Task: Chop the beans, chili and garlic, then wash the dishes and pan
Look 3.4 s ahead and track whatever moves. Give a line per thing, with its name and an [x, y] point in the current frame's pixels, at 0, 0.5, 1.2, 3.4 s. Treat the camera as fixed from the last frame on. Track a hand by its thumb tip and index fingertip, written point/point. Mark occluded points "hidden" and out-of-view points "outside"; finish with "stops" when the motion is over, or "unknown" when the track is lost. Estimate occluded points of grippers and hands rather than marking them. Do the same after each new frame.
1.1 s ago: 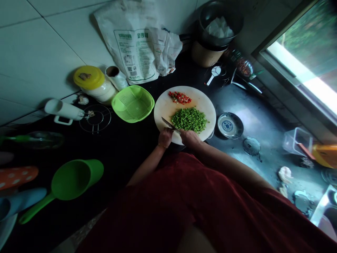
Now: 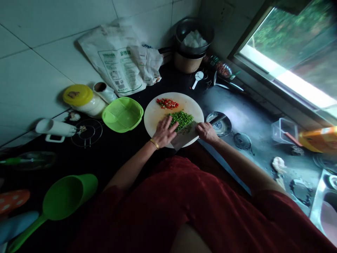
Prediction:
cleaver with black handle: [185, 136] [184, 138] [206, 123] [228, 133]
chopped green beans: [181, 120] [179, 120] [182, 124] [218, 118]
left hand: [175, 133]/[176, 123] [186, 129]/[189, 121] [176, 127]/[172, 119] [227, 125]/[229, 123]
right hand: [198, 130]/[196, 130] [194, 129]/[193, 132] [209, 131]/[209, 133] [229, 133]/[230, 134]

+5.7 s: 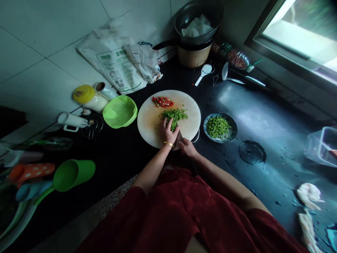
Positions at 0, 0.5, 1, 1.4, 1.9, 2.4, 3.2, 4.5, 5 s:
cleaver with black handle: [178, 139] [192, 136] [224, 140] [238, 143] [207, 125] [187, 116] [204, 129] [221, 128] [189, 119]
chopped green beans: [174, 118] [189, 116] [223, 122] [218, 124] [220, 126] [220, 126] [218, 124] [222, 127] [222, 127]
left hand: [178, 127]/[173, 119] [197, 119]/[194, 110] [231, 129]/[233, 123] [229, 128]/[232, 129] [183, 113]/[186, 111] [175, 114]/[171, 109] [211, 116]/[211, 108] [206, 115]/[211, 111] [167, 111]/[168, 108]
right hand: [179, 142]/[181, 144] [194, 138]/[195, 140] [226, 142]/[227, 143] [242, 152]/[242, 154] [213, 136]/[212, 137] [191, 123]/[192, 125] [203, 132]/[203, 134] [223, 141]/[222, 142] [194, 128]/[194, 129]

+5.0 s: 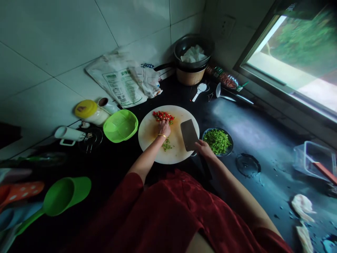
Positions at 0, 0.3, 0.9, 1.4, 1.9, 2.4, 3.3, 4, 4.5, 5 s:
cleaver with black handle: [189, 134] [189, 132] [180, 127] [169, 137] [192, 139] [162, 137] [247, 144] [175, 131] [176, 120] [168, 125]
chopped red chili: [164, 116] [164, 116] [164, 116] [164, 116] [164, 116] [164, 116] [164, 116] [164, 116] [163, 116] [161, 124]
left hand: [167, 125]/[169, 122] [169, 127]/[173, 124] [167, 131]/[171, 128] [152, 138]/[156, 133] [167, 145]/[166, 137] [163, 141]/[160, 135] [222, 138]/[225, 137] [155, 123]/[158, 121] [157, 119]/[159, 117] [159, 127]/[162, 124]
right hand: [195, 143]/[194, 144] [195, 141]/[195, 144] [195, 132]/[192, 132] [184, 142]/[181, 141] [196, 146]/[197, 150] [167, 151]/[166, 154] [240, 153]/[237, 153] [187, 143]/[186, 144] [186, 132]/[185, 131] [181, 130]/[179, 130]

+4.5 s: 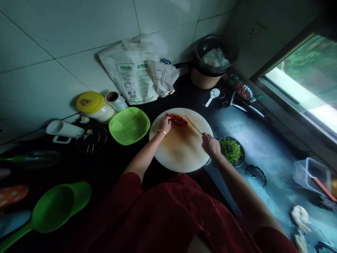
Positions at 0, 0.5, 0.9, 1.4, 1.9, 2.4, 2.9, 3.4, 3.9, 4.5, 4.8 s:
cleaver with black handle: [193, 125] [184, 129] [184, 128] [178, 135] [179, 138] [181, 136] [181, 136] [178, 134] [182, 134] [181, 131] [173, 135]
chopped red chili: [177, 119] [177, 128] [178, 138] stops
left hand: [169, 121]/[172, 119] [172, 130]/[175, 127] [169, 138]/[171, 134] [161, 134]/[163, 131] [168, 127]/[171, 126] [170, 123]/[173, 124] [171, 120]/[174, 121] [171, 118]/[174, 121] [173, 117]/[176, 118] [172, 114]/[175, 116] [164, 119]/[167, 121]
right hand: [204, 139]/[201, 138] [198, 137]/[195, 136] [198, 135]/[194, 134] [194, 142]/[190, 141] [194, 143]/[190, 141] [192, 143]/[190, 141] [193, 141]/[191, 140] [191, 143]/[188, 140] [193, 139]/[191, 138] [193, 136]/[190, 135] [187, 142]/[183, 139]

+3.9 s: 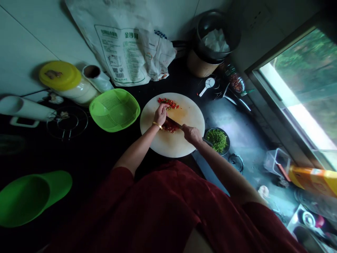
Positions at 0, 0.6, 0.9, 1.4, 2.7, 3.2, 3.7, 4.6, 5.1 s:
cleaver with black handle: [173, 123] [172, 119] [164, 124] [163, 127] [168, 124] [166, 125] [162, 128] [184, 127] [187, 129]
left hand: [165, 104]/[168, 105] [164, 100]/[167, 103] [155, 105]/[158, 107] [153, 110]/[155, 112] [147, 115]/[150, 115] [154, 107]/[157, 108] [150, 110]/[154, 112] [43, 125]/[50, 121] [68, 104]/[60, 108]
right hand: [185, 128]/[182, 127] [184, 125]/[182, 124] [178, 131]/[174, 128] [176, 134]/[172, 134] [186, 124]/[179, 123] [180, 132]/[175, 129] [175, 135]/[170, 131] [192, 139]/[192, 138] [193, 142]/[193, 137]

